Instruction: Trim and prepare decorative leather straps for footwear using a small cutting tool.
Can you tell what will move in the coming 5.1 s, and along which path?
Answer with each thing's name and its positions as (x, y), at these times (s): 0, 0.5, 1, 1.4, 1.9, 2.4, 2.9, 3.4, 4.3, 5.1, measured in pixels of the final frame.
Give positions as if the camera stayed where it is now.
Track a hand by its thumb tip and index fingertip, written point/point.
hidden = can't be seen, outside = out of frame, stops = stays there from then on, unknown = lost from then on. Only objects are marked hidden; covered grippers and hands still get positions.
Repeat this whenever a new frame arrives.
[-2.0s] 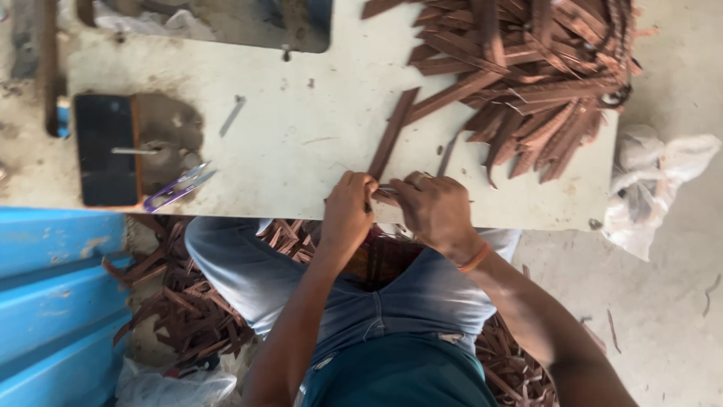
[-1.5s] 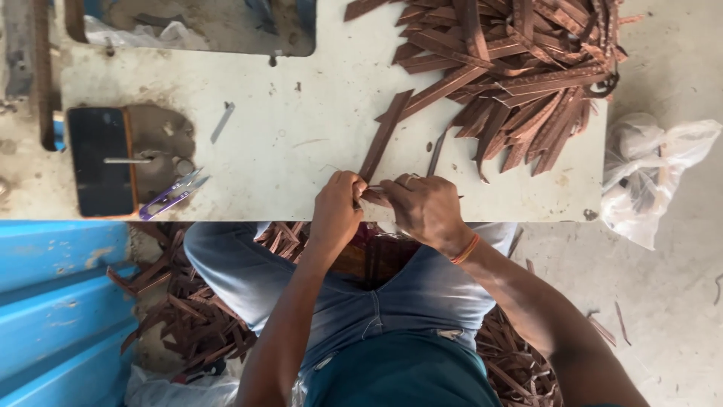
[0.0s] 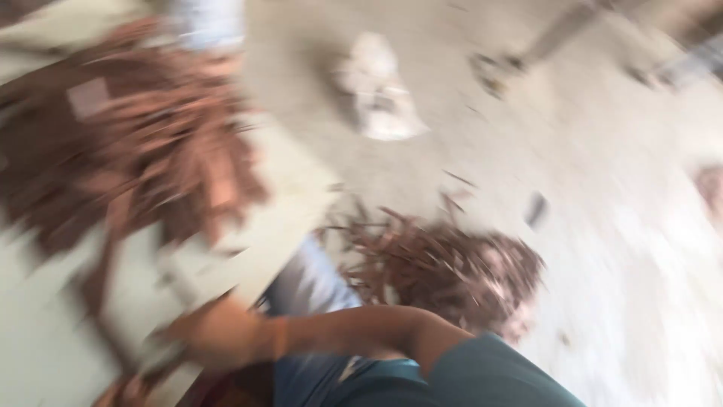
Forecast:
dark-handled thread snips: hidden hidden hidden (281, 227) (231, 277) (221, 294) (220, 292) (228, 289) (225, 288) (250, 276)
brown V-shaped leather strap: (117, 350) (166, 291) (211, 235) (245, 192) (209, 241) (201, 258) (187, 262) (196, 256) (186, 263) (197, 260)

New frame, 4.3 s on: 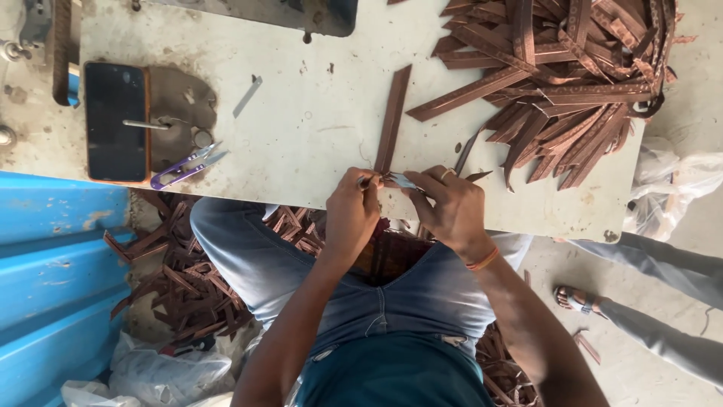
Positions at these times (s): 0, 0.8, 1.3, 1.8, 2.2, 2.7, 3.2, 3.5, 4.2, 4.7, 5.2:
dark-handled thread snips: (403, 181) (430, 189) (410, 178) (390, 174) (425, 176) (276, 290) (514, 58) (457, 167) (398, 186) (416, 199) (420, 194)
brown V-shaped leather strap: (390, 133) (400, 138) (395, 128) (394, 128) (420, 129) (231, 226) hidden hidden hidden hidden hidden
brown V-shaped leather strap: (470, 92) (470, 92) (470, 92) (470, 92) (470, 92) (470, 92) (462, 100) (411, 157) (414, 138) (426, 154) (420, 145)
left hand: (375, 179)/(370, 177) (376, 180)/(373, 179) (368, 175)/(365, 176) (368, 176)/(365, 178) (331, 173)/(332, 177) (368, 230)/(365, 233) (391, 235)/(390, 233) (403, 187)/(400, 176) (381, 187)/(377, 164) (387, 183)/(389, 181) (387, 180)/(387, 179)
right hand: (407, 184)/(409, 176) (417, 182)/(425, 167) (403, 185)/(417, 165) (394, 175)/(395, 171) (422, 179)/(425, 175) (309, 283)/(274, 255) (505, 52)/(513, 50) (437, 162)/(436, 167) (393, 183)/(394, 169) (408, 199)/(417, 186) (418, 197)/(422, 185)

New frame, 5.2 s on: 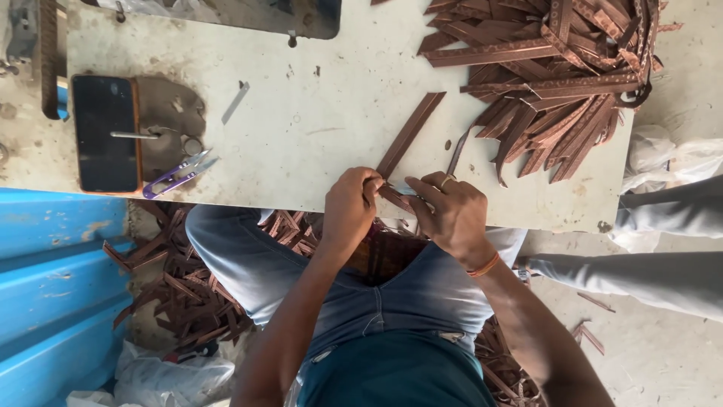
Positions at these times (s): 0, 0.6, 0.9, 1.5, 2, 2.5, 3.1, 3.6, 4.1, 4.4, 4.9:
dark-handled thread snips: (409, 192) (398, 186) (398, 186) (414, 191) (403, 185) (391, 186) (411, 185) (387, 180) (380, 180) (415, 180) (441, 186)
brown V-shaped leather strap: (403, 142) (396, 140) (397, 142) (402, 146) (388, 137) (383, 139) (389, 141) (377, 137) (371, 136) (375, 139) (441, 140)
left hand: (376, 179)/(377, 179) (374, 179)/(377, 182) (375, 181)/(375, 183) (371, 182)/(370, 185) (364, 185)/(365, 181) (367, 186)/(364, 183) (352, 183)/(355, 187) (350, 182)/(355, 185) (350, 183)/(352, 186) (348, 183)/(350, 187) (294, 226)/(306, 233)
right hand: (408, 196)/(411, 183) (402, 187)/(406, 185) (402, 188)/(405, 181) (394, 194)/(406, 187) (403, 190)/(407, 176) (390, 188)/(397, 179) (399, 189)/(410, 190) (385, 187)/(391, 173) (379, 185)/(381, 176) (397, 182)/(405, 172) (427, 192)/(417, 177)

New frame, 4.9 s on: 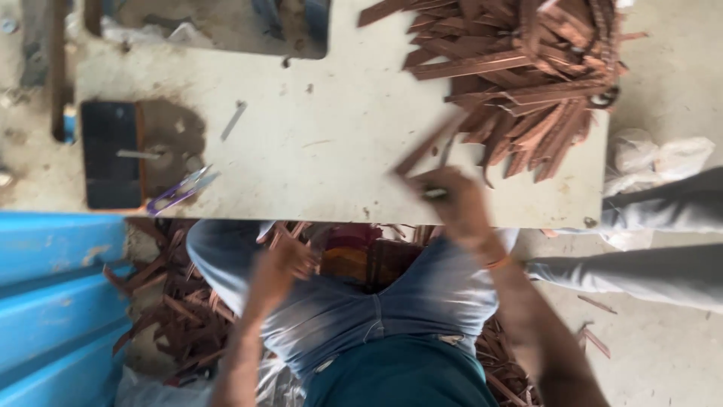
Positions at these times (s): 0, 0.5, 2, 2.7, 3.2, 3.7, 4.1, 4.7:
dark-handled thread snips: (432, 193) hidden (408, 202) (391, 205) (397, 208) (409, 206) (392, 201) (384, 205)
brown V-shaped leather strap: (474, 66) (474, 66) (396, 156) (368, 153) (395, 160) stops
left hand: (295, 242)/(307, 248) (361, 238)/(354, 232) (378, 212)/(380, 197) (370, 205)/(371, 189) (370, 194)/(369, 181) (368, 196)/(368, 186) (368, 195)/(368, 185) (369, 195)/(368, 192)
right hand: (419, 200)/(409, 186) (489, 118)/(494, 113) (395, 200)/(403, 203) (379, 201)/(383, 189) (391, 208)/(393, 195) (396, 205)/(398, 189) (397, 207)/(395, 196) (387, 203)/(388, 198)

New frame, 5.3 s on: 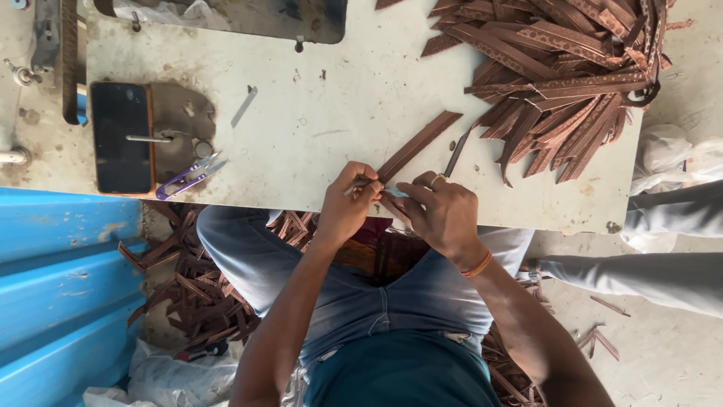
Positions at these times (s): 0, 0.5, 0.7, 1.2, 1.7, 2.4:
dark-handled thread snips: (398, 192) (408, 201) (416, 193) (401, 187) (392, 185) (407, 189)
brown V-shaped leather strap: (409, 151) (400, 144) (399, 142) (407, 148) (405, 145) (401, 136)
left hand: (378, 182)/(376, 178) (373, 179)/(371, 174) (365, 178)/(361, 176) (367, 183)/(371, 174) (369, 187)/(369, 180) (358, 178)/(360, 178)

